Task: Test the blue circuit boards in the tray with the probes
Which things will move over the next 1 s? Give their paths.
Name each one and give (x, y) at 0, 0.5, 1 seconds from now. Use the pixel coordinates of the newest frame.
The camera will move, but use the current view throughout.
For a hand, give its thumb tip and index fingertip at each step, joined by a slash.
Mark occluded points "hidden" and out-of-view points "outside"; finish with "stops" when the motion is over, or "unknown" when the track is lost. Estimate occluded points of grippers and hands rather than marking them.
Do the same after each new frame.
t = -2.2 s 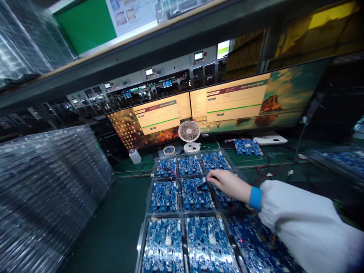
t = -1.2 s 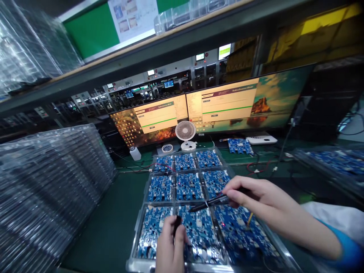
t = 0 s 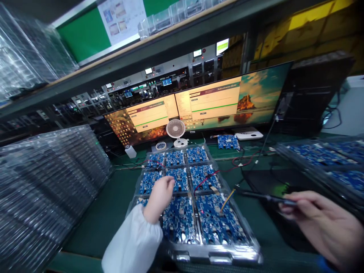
black marker pen: (268, 198) (297, 196) (292, 198)
left hand: (175, 182)/(178, 182) (176, 172)/(174, 174) (166, 168)/(163, 166)
right hand: (289, 199)/(285, 201) (309, 195)/(305, 198) (304, 196)/(302, 199)

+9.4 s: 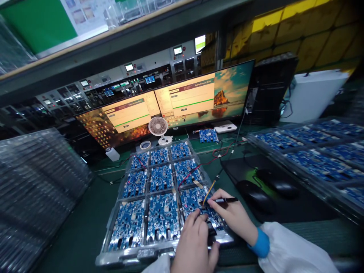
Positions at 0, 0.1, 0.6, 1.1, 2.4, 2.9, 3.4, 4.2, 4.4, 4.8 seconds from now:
black marker pen: (222, 201) (222, 201) (222, 202) (234, 200) (248, 193) (249, 202) (243, 202) (226, 195) (225, 191) (222, 185)
yellow probe lead: (209, 192) (209, 192) (209, 192) (209, 192) (210, 189) (184, 178) (184, 174) (189, 174) (185, 175) (185, 180)
red and black power lead: (189, 174) (189, 174) (189, 174) (189, 174) (189, 174) (189, 174) (189, 174) (196, 180) (192, 183) (193, 179)
black pen cap: (212, 234) (211, 235) (211, 233) (195, 216) hidden hidden hidden hidden hidden hidden
left hand: (216, 245)/(210, 221) (215, 244)/(211, 221) (215, 245)/(211, 221) (196, 219)/(198, 214) (200, 204)/(200, 200) (173, 195)/(180, 194) (176, 190)/(176, 185) (177, 191)/(183, 186) (177, 188)/(180, 190) (184, 190)/(183, 195)
right hand: (209, 199)/(212, 204) (209, 199)/(212, 204) (209, 200)/(212, 205) (222, 197)/(228, 204) (242, 191)/(239, 188) (237, 197)/(229, 194) (232, 196)/(226, 195) (218, 205)/(216, 195) (214, 196)/(216, 192) (214, 194)/(218, 191)

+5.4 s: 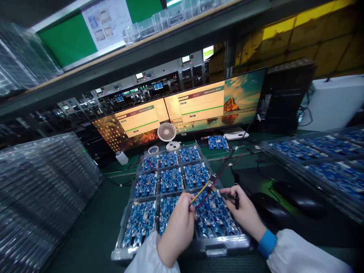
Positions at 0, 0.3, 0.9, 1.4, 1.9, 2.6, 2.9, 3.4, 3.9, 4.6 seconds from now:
black marker pen: (237, 193) (238, 192) (237, 190) (214, 197) (225, 193) (231, 183) (231, 183) (234, 186) (231, 200) (200, 237)
yellow probe lead: (200, 193) (195, 190) (195, 190) (197, 196) (192, 194) (195, 196) stops
red and black power lead: (206, 196) (203, 195) (202, 197) (201, 203) (204, 210) (213, 204) (212, 204) (211, 200) (201, 183) (201, 178)
left hand: (192, 205)/(197, 206) (191, 202)/(189, 209) (188, 199)/(190, 206) (189, 208)/(193, 214) (183, 207)/(187, 209) (188, 209)/(191, 209) (188, 210)/(191, 211) (193, 213)/(193, 201) (190, 194)/(194, 192) (191, 193)/(196, 194)
right hand: (225, 198)/(233, 196) (227, 197)/(235, 196) (230, 199)/(228, 197) (213, 205)/(205, 206) (233, 206)/(217, 203) (237, 199)/(224, 194) (237, 200)/(224, 196) (234, 195)/(222, 194) (226, 211)/(218, 213) (208, 259)/(200, 250)

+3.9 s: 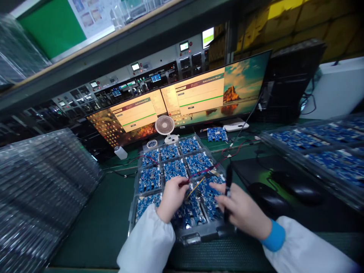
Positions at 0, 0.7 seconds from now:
black marker pen: (228, 191) (198, 226)
right hand: (223, 202)/(215, 203) (205, 246)/(198, 238)

